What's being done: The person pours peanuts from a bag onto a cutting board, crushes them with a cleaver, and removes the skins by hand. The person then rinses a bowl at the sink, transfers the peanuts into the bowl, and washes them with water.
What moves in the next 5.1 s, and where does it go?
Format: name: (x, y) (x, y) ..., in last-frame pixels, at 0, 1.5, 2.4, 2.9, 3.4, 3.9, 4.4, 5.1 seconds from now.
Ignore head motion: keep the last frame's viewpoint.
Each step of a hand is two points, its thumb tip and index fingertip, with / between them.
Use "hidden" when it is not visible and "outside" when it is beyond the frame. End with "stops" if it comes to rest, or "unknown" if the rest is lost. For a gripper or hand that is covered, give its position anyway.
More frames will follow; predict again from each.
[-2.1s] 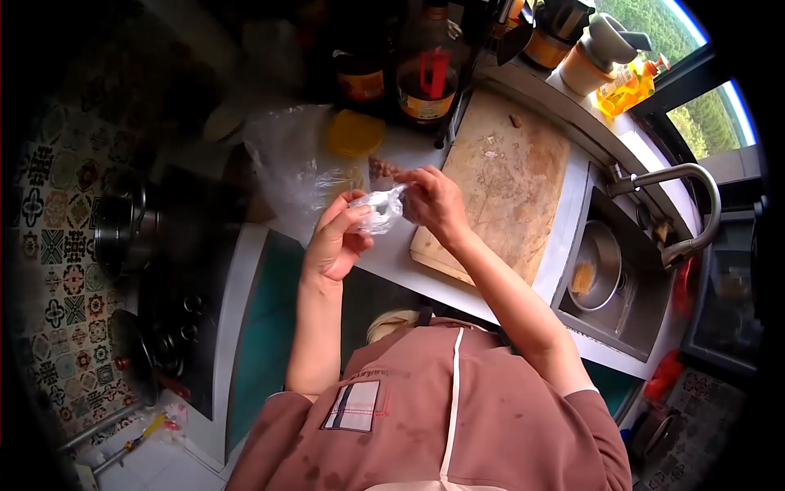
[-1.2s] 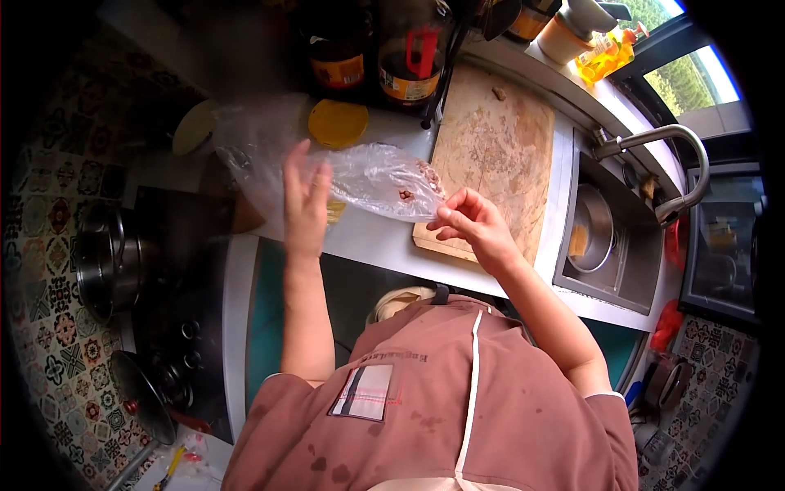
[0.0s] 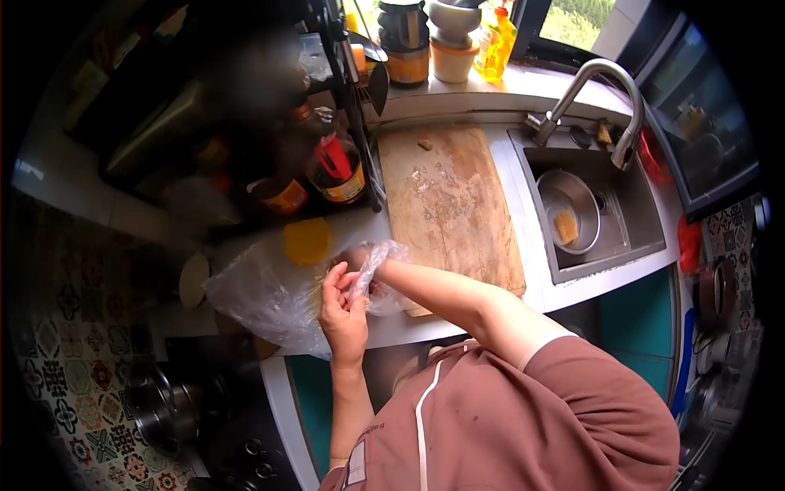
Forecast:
clear plastic bag of peanuts: (375, 275) (352, 248) (344, 247) stops
handful of peanuts: hidden (462, 228) (473, 242) (455, 250) (455, 250) (455, 250) (455, 250) (479, 235)
cleaver with a wooden handle: hidden hidden hidden hidden hidden outside outside (580, 217)
left hand: (358, 292)/(344, 265) (298, 266)/(269, 262) (493, 225)/(484, 202) (442, 58)/(452, 44) outside outside unknown
right hand: (338, 268)/(336, 264) (477, 237)/(472, 225) (497, 222)/(492, 201) (502, 206)/(499, 193) (497, 210)/(496, 196) (496, 211)/(496, 198) (593, 97)/(543, 53) (590, 275)/(595, 256)

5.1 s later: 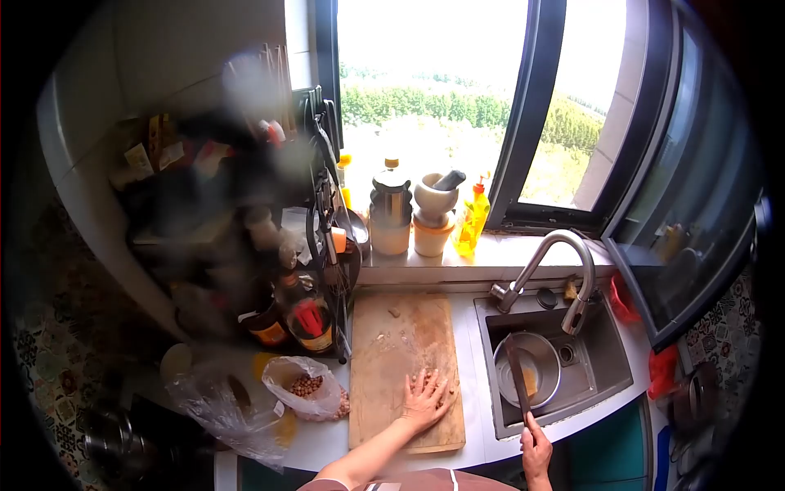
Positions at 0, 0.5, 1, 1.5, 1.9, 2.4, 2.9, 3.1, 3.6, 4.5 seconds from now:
handful of peanuts: (432, 393) (429, 390) (418, 379) (412, 376) (402, 371) (395, 367) (395, 368) (395, 368) (386, 371) (387, 368)
cleaver with a wooden handle: (519, 383) (501, 411) (495, 419) (494, 416) (469, 398) (450, 391) (451, 385) (447, 392) (478, 385) (440, 365)
left hand: (449, 404)/(445, 381) (442, 396)/(446, 380) (408, 375)/(408, 359) (412, 371)/(413, 356) (403, 372)/(401, 356) (397, 370)/(394, 354) (396, 370)/(394, 353) (396, 372)/(394, 354) (443, 380)/(440, 369) (389, 380)/(391, 365)
right hand: (523, 432)/(530, 415) (507, 453)/(515, 442) (502, 458)/(512, 444) (502, 456)/(511, 441) (487, 435)/(491, 418) (475, 425)/(471, 408) (475, 423)/(473, 407) (475, 424)/(469, 409) (503, 413)/(492, 411) (470, 397)/(469, 389)

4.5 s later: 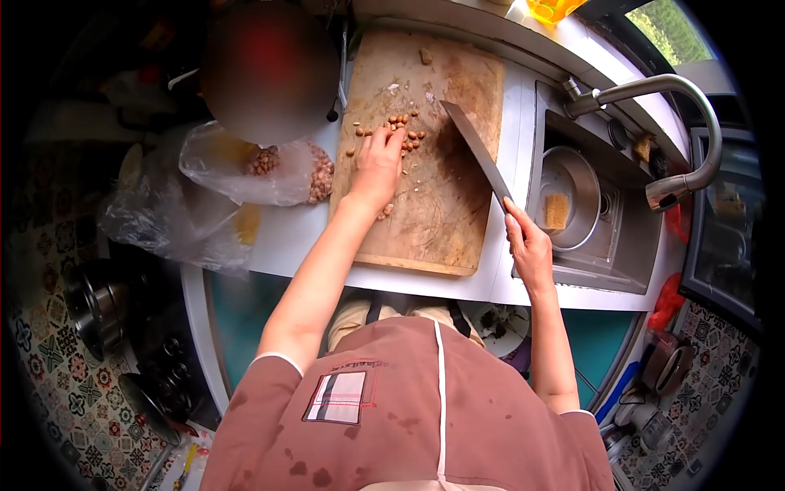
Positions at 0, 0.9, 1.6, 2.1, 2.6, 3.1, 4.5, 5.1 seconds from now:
handful of peanuts: (396, 137) (418, 152) (404, 155) (404, 155) (404, 155) (404, 155) (380, 172) (425, 154)
cleaver with a wooden handle: (478, 153) (499, 193) (465, 182) (486, 172) (512, 181) (504, 190) (428, 219) (501, 226)
left hand: (396, 155)/(403, 133) (443, 172)/(451, 156) (404, 178)/(395, 146) (399, 179)/(387, 150) (396, 179)/(388, 151) (394, 179)/(388, 155) (367, 160)/(361, 135) (426, 164)/(439, 141)
right hand: (508, 219)/(509, 204) (511, 257)/(517, 239) (483, 243)/(481, 220) (498, 249)/(503, 227) (512, 260)/(518, 241) (521, 262)/(513, 245) (475, 283)/(467, 267) (510, 294)/(517, 275)

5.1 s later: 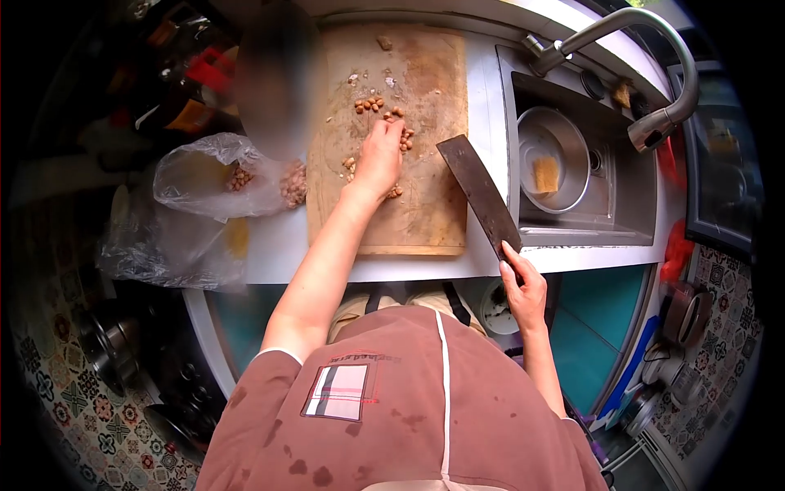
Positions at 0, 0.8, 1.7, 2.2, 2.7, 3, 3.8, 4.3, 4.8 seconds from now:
handful of peanuts: (383, 137) (377, 151) (394, 150) (394, 150) (368, 170) (381, 175) (397, 171) stops
cleaver with a wooden handle: (481, 196) (487, 183) (466, 154) (470, 174) (388, 201) (480, 164) (456, 139) (439, 159) (457, 163)
left hand: (394, 149)/(403, 123) (417, 148)/(420, 138) (382, 172)/(361, 144) (362, 167)/(359, 149) (339, 152)/(343, 138) (382, 107)/(367, 89) (397, 184)/(374, 148) (377, 176)/(351, 149) (394, 188)/(354, 156)
right hand: (503, 264)/(507, 243) (500, 255)/(508, 232) (487, 241)/(488, 214) (497, 242)/(490, 220) (455, 265)/(442, 246) (510, 247)/(501, 224) (480, 234)/(482, 209) (471, 240)/(466, 217) (502, 232)/(490, 213)

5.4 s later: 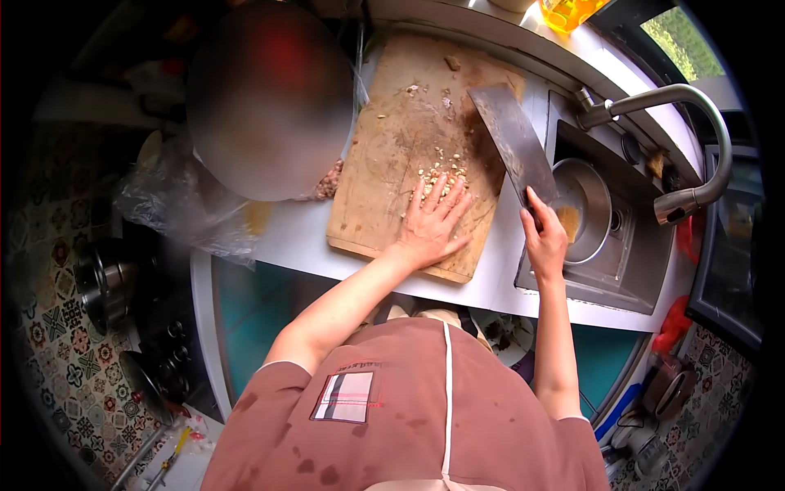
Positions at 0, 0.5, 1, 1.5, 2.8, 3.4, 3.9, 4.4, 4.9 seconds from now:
cleaver with a wooden handle: (514, 145) (493, 92) (479, 79) (462, 86) (464, 92) stops
left hand: (466, 229)/(467, 190) (466, 201)/(470, 177) (458, 210)/(473, 184) (452, 137)/(445, 106) (433, 185)/(416, 144) (447, 213)/(439, 174) (398, 192)/(398, 176) (407, 192)/(407, 189) (402, 195)/(404, 186)
right hand: (525, 211)/(530, 189) (506, 152)/(513, 131) (491, 140)/(490, 118) (494, 155)/(489, 131) (423, 188)/(417, 157) (431, 217)/(429, 186) (470, 152)/(465, 138) (476, 187)/(474, 181) (449, 213)/(451, 200)

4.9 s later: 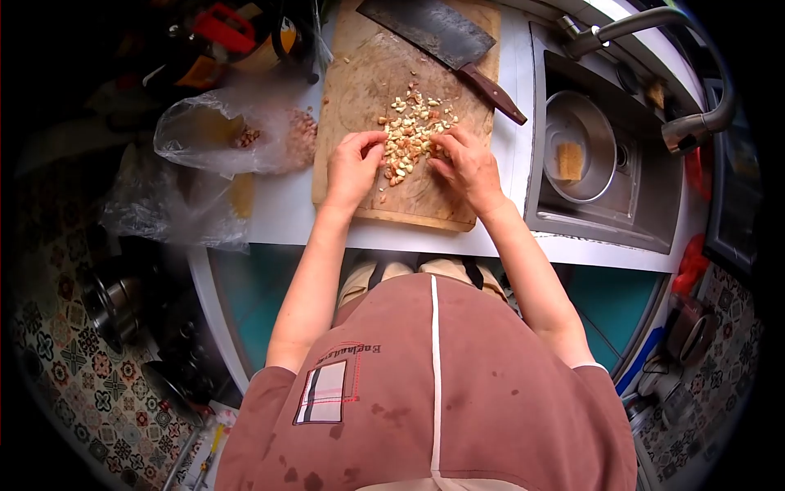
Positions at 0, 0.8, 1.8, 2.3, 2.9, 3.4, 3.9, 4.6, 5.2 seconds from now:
left hand: (383, 147)/(384, 138) (377, 137)/(378, 136) (370, 161)/(368, 153) (357, 150)/(358, 150) (370, 154)/(371, 151) (402, 160)/(404, 154) (402, 160)/(405, 157) (380, 176)/(384, 166) (370, 166)/(369, 164)
right hand: (437, 158)/(437, 144) (448, 151)/(450, 146) (401, 166)/(402, 161) (419, 154)/(415, 150) (419, 155)/(411, 145) (415, 158)/(411, 148) (415, 155)/(410, 152) (432, 159)/(427, 156) (411, 163)/(415, 159)

